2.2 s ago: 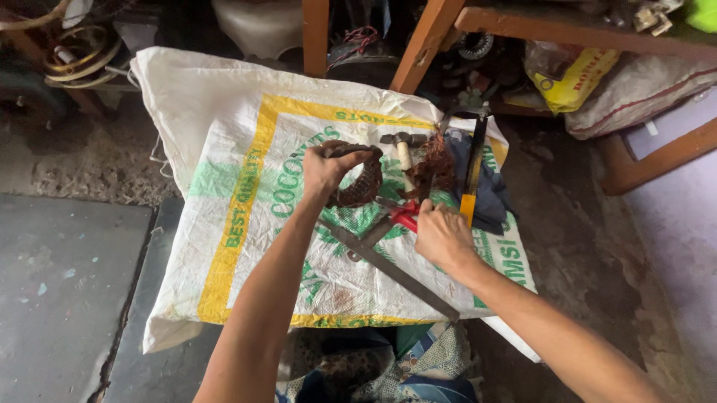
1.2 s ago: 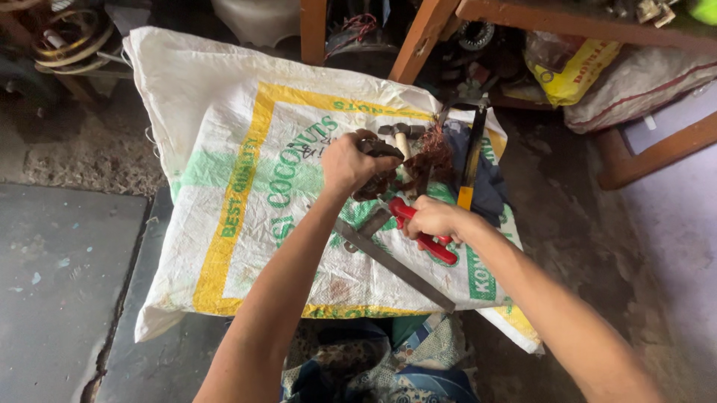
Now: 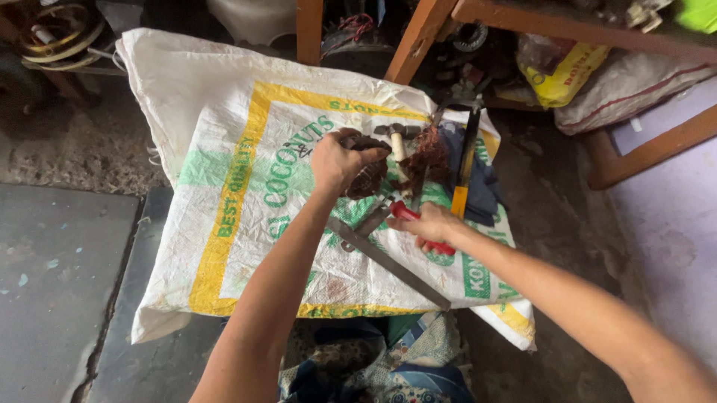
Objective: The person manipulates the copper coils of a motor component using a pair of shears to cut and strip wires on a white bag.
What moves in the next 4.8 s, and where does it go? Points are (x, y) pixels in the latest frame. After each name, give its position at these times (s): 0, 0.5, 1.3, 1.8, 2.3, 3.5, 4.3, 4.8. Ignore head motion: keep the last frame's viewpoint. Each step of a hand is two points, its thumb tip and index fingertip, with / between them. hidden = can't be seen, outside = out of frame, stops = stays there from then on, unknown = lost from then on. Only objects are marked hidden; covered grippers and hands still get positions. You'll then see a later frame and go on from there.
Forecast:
right hand: (390, 225)/(416, 235) (391, 237)/(406, 233) (385, 248)/(404, 235) (384, 250)/(411, 239) (409, 225)/(409, 234) (406, 240)/(405, 238) (394, 234)/(406, 235) (382, 252)/(406, 246)

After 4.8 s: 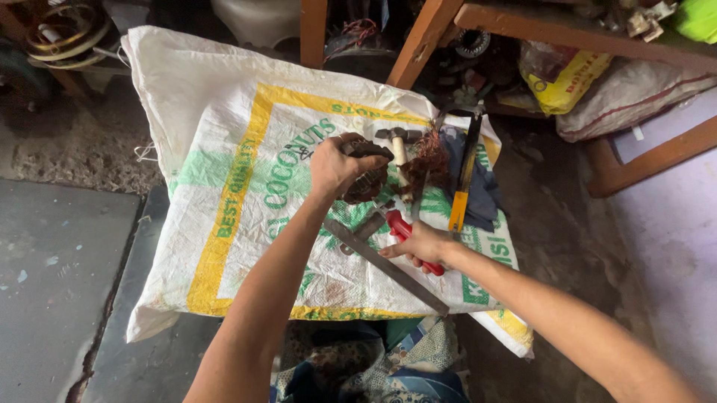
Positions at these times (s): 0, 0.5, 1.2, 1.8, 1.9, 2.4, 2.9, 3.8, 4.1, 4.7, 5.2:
red-handled cutting pliers: (406, 233) (408, 227) (409, 235) (406, 231) (407, 229) (406, 226) (406, 223) (409, 227) (418, 219) (424, 201) (421, 199)
right hand: (382, 255)/(405, 249) (401, 253)/(419, 246) (405, 253)/(408, 252) (401, 242)/(406, 236) (397, 240)/(401, 237) (389, 231)/(401, 233) (382, 241)/(411, 239) (400, 241)/(401, 238) (422, 236)/(425, 215) (434, 216)/(438, 206) (430, 213)/(435, 199)

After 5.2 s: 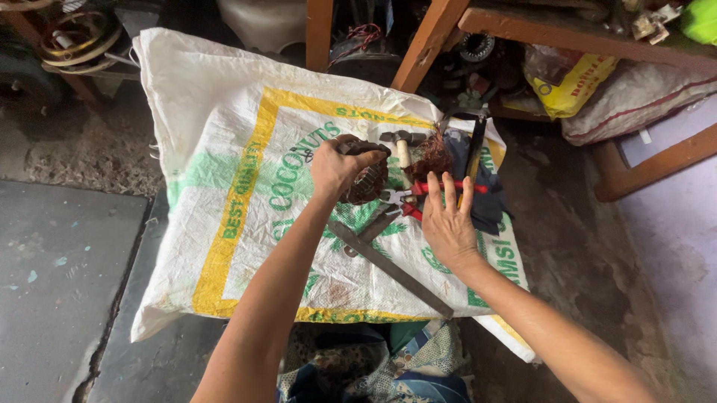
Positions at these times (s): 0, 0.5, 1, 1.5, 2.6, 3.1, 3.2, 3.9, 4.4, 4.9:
red-handled cutting pliers: (423, 199) (415, 201) (425, 210) (404, 217) (411, 226) (413, 227) (415, 227) (419, 224) (411, 228) (407, 232)
left hand: (379, 156)/(355, 142) (378, 159)/(356, 142) (377, 154)/(351, 143) (378, 157)/(354, 145) (375, 151)/(360, 143) (379, 153)/(363, 143) (381, 152)/(363, 142) (387, 156)/(366, 142) (385, 157)/(367, 143) (385, 157)/(371, 146)
right hand: (432, 214)/(437, 200) (431, 219)/(427, 209) (432, 237)/(433, 224) (411, 240)/(409, 237) (409, 244)/(404, 238) (410, 243)/(404, 235) (410, 243)/(407, 236) (408, 231)/(410, 230) (393, 232)/(404, 239) (382, 246)/(402, 249)

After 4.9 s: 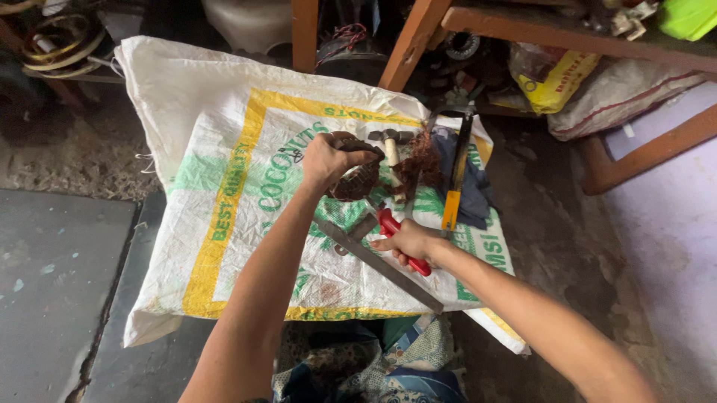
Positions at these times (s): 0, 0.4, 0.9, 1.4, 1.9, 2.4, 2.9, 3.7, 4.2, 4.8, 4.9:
red-handled cutting pliers: (395, 232) (400, 229) (404, 227) (401, 233) (402, 227) (405, 221) (403, 223) (398, 230) (390, 230) (398, 230) (400, 230)
right hand: (371, 247)/(391, 249) (392, 243)/(399, 245) (401, 240)/(406, 223) (400, 247)/(393, 244) (401, 239)/(395, 239) (399, 226)/(395, 231) (398, 232)/(396, 234) (375, 242)/(389, 241) (387, 248)/(394, 246) (397, 246)/(395, 235) (400, 245)/(398, 226)

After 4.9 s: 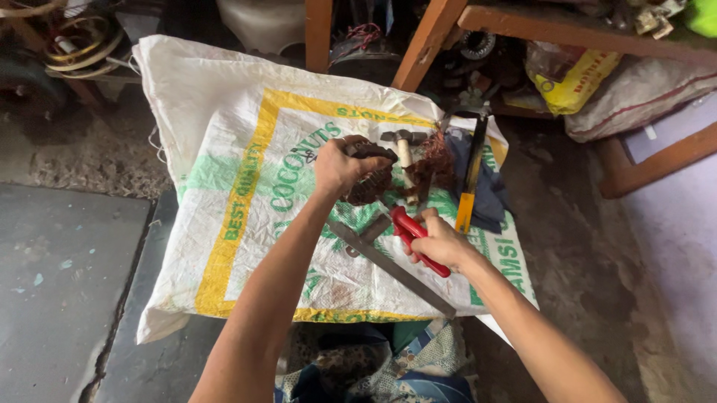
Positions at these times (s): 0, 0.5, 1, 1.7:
right hand: (413, 247)/(411, 229) (416, 251)/(406, 245) (415, 247)/(404, 241) (412, 242)/(403, 240)

